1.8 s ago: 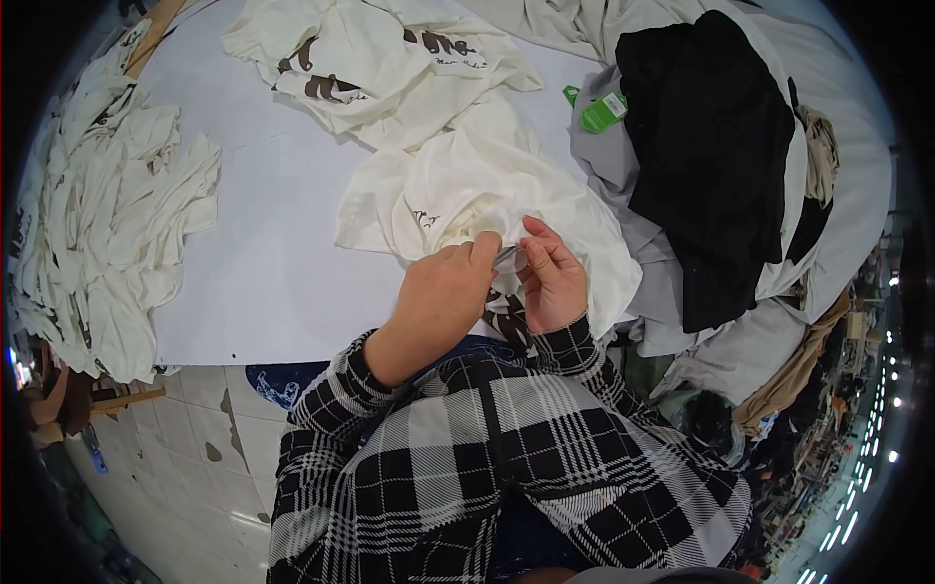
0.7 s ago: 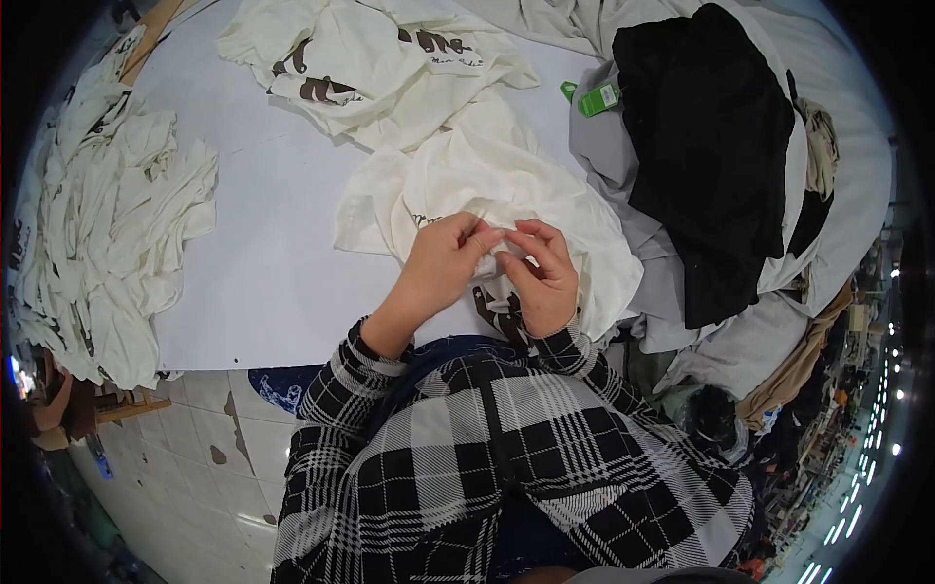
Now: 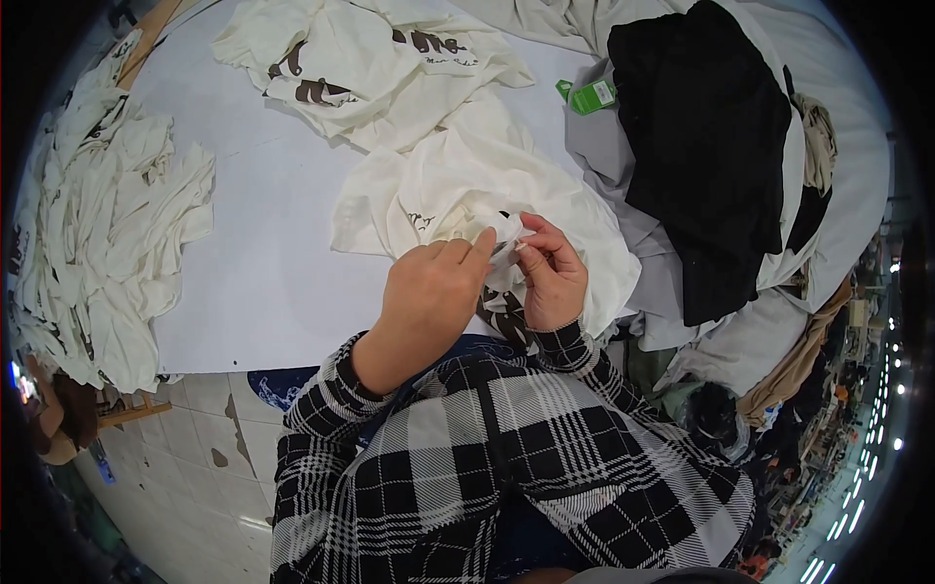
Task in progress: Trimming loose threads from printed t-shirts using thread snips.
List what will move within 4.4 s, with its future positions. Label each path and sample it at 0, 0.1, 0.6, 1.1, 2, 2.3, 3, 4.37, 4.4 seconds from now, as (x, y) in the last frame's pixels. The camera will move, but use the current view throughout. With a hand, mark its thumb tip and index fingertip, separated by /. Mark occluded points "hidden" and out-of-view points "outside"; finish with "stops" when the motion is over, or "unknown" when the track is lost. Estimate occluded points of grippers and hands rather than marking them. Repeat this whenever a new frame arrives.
red-handled thread snips: (492, 253) (496, 254) (500, 253) (489, 255) (486, 254) (441, 241) (470, 244) (482, 261) (484, 260)
left hand: (486, 272)/(488, 234) (486, 271)/(489, 236) (485, 269)/(494, 236) (479, 267)/(489, 233) (481, 268)/(483, 223) (468, 249)/(458, 212) (493, 242)/(488, 237) (497, 250)/(491, 249) (500, 253)/(492, 246)
right hand: (520, 248)/(522, 239) (517, 252)/(520, 242) (513, 259)/(514, 251) (512, 260)/(513, 254) (526, 253)/(532, 243) (534, 248)/(546, 227) (513, 256)/(532, 219) (503, 260)/(503, 250) (503, 259)/(503, 251)

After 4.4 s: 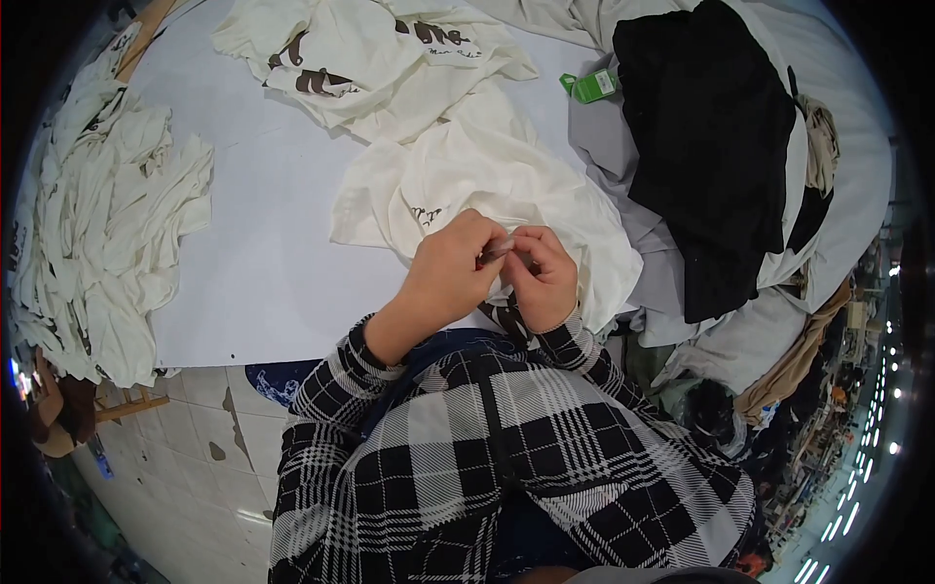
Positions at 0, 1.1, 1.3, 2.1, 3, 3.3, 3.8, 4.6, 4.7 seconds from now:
red-handled thread snips: (486, 253) (475, 255) (477, 255) (454, 238) (464, 258) (461, 260) (472, 267) (442, 240) (413, 221)
left hand: (502, 246)/(495, 239) (487, 269)/(474, 243) (489, 269)/(476, 243) (493, 233)/(484, 222) (489, 259)/(487, 236) (483, 268)/(485, 252) (488, 255)/(485, 246) (456, 235)/(446, 232) (443, 221)/(446, 222)
right hand: (505, 252)/(505, 244) (523, 249)/(536, 221) (524, 250)/(537, 222) (510, 253)/(529, 222) (507, 254)/(518, 213) (495, 260)/(497, 219) (495, 262)/(500, 242) (560, 262)/(581, 217) (566, 263)/(584, 218)

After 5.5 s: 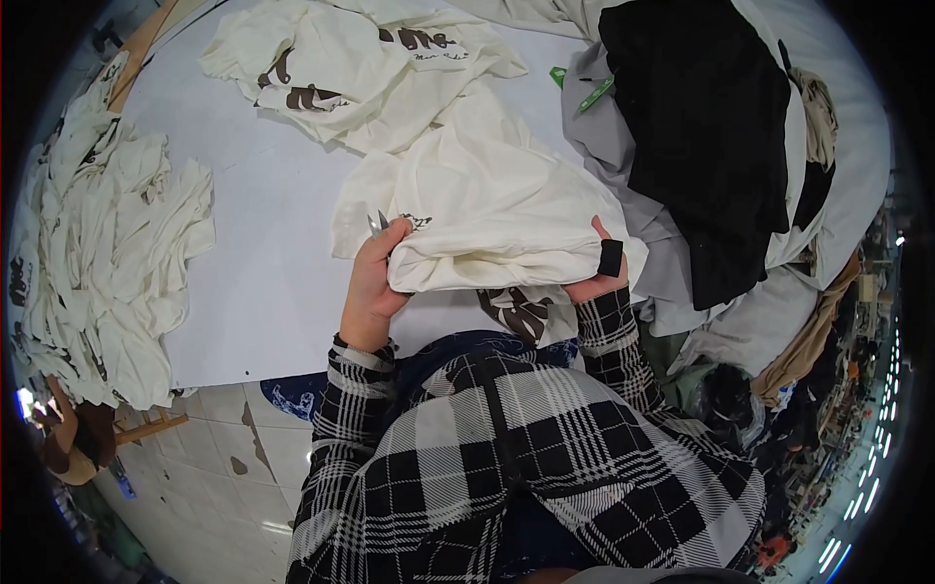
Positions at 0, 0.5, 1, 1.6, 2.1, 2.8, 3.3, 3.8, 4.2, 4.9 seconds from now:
white printed t-shirt: (489, 219) (488, 222) (486, 220) (483, 217) (487, 214) (500, 210) (505, 211) (513, 213) stops
red-handled thread snips: (378, 229) (395, 212) (396, 212) (395, 232) (333, 250) (367, 246) (397, 242) (390, 254) (394, 232) (427, 242)
left hand: (397, 223)/(413, 224) (420, 203)/(429, 198) (428, 204)/(432, 199) (422, 233)/(421, 228) (352, 245)/(339, 242) (489, 296)/(492, 281) (429, 237)/(418, 223) (425, 242)/(431, 246) (415, 214)/(425, 226) (462, 246)/(457, 237)
right hand: (598, 218)/(560, 207) (527, 252)/(513, 235) (531, 212)/(508, 216) (552, 220)/(533, 210) (625, 210)/(629, 196) (485, 237)/(473, 218) (503, 253)/(501, 218) (483, 219)/(480, 220) (484, 217)/(468, 230) (480, 258)/(468, 253)

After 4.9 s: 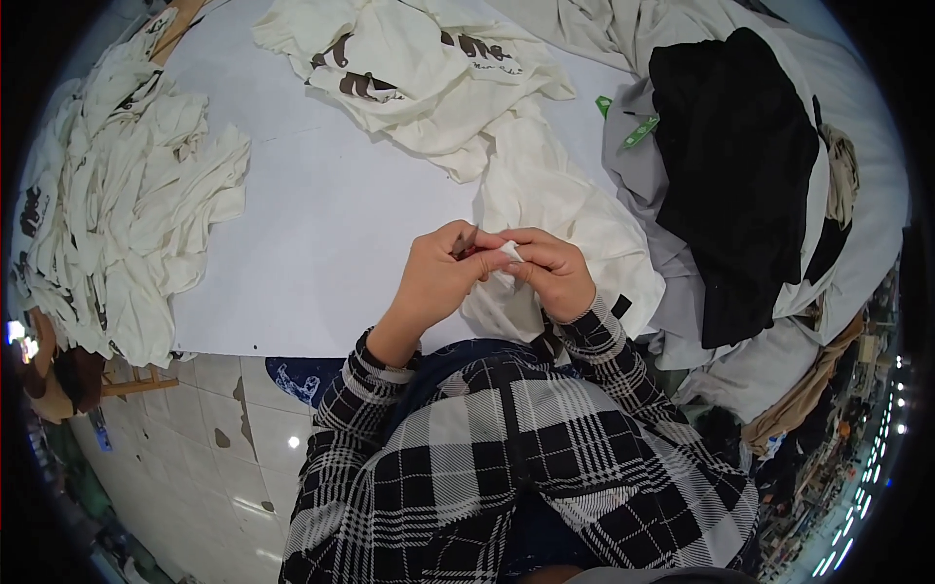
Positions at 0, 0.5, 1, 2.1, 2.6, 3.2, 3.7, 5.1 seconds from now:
red-handled thread snips: (462, 247) (452, 241) (450, 241) (480, 258) (484, 262) (484, 263) (465, 246) (442, 232)
left hand: (496, 255)/(491, 246) (496, 244)/(494, 247) (490, 237)/(493, 242) (493, 277)/(482, 239) (490, 277)/(480, 247) (491, 279)/(482, 246) (496, 254)/(485, 228) (473, 234)/(474, 237)
right hand: (510, 269)/(499, 263) (525, 267)/(520, 260) (525, 266)/(524, 258) (520, 227)/(514, 227) (518, 232)/(510, 234) (519, 232)/(511, 235) (534, 228)/(522, 230) (508, 254)/(505, 208)

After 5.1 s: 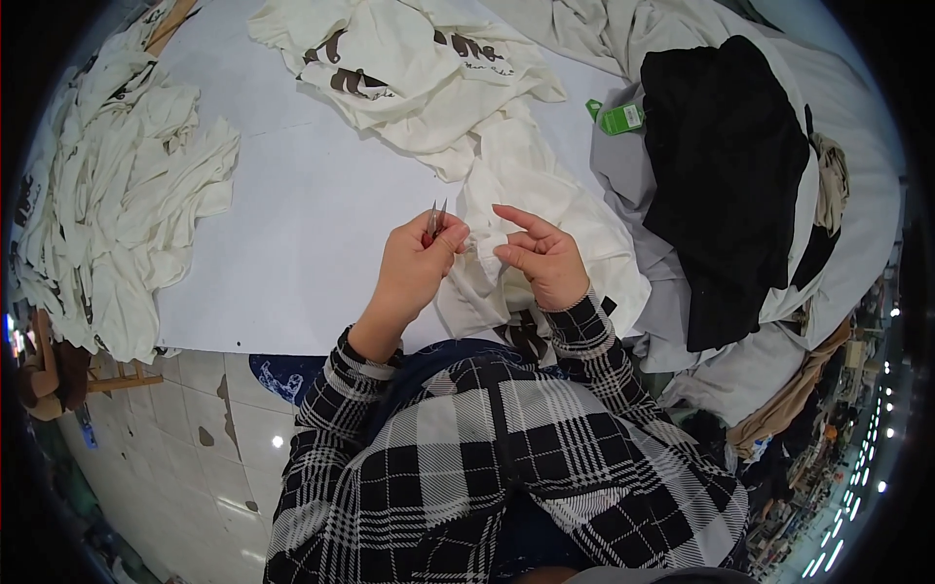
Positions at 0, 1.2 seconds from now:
red-handled thread snips: (434, 229) (472, 255)
left hand: (464, 232)/(465, 235) (485, 273)/(475, 238)
right hand: (500, 254)/(498, 208) (520, 221)/(509, 224)

